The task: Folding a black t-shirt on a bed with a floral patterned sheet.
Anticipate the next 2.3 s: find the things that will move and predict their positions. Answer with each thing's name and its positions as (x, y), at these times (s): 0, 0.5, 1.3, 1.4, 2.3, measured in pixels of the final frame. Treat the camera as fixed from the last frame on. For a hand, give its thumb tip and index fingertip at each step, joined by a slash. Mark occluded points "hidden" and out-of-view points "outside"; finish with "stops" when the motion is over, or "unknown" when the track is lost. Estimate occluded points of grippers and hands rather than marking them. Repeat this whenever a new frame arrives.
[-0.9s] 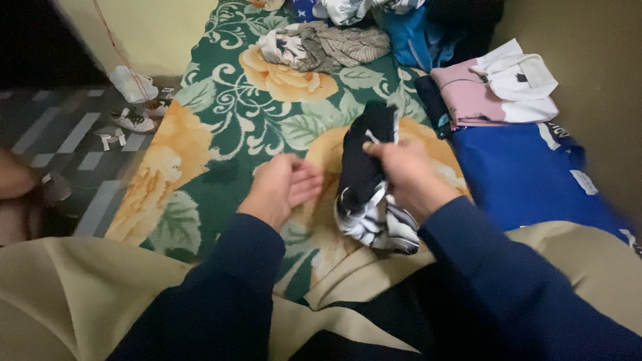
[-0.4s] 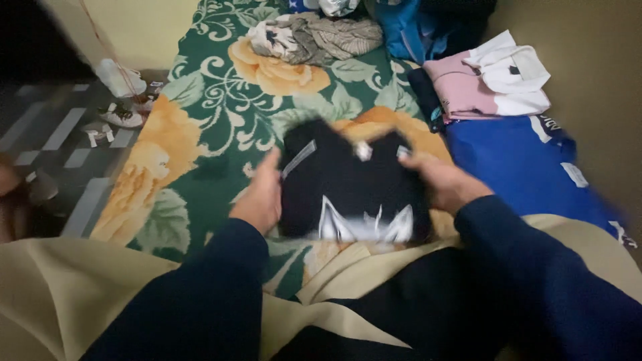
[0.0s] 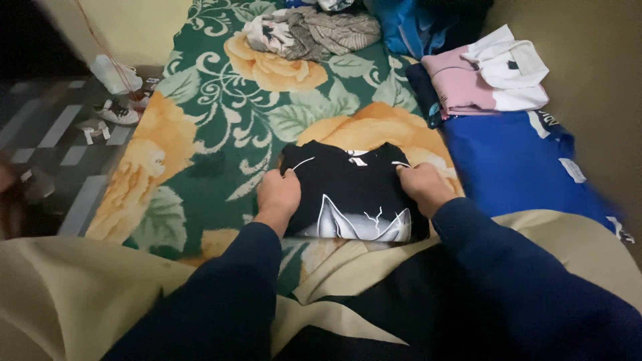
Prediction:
left hand: (290, 170)/(286, 179) (287, 165)/(276, 169) (283, 145)/(277, 148) (282, 147)/(278, 151) (343, 180)/(331, 155)
right hand: (392, 168)/(403, 178) (393, 170)/(400, 177) (404, 161)/(404, 162) (399, 156)/(398, 158) (351, 187)/(365, 166)

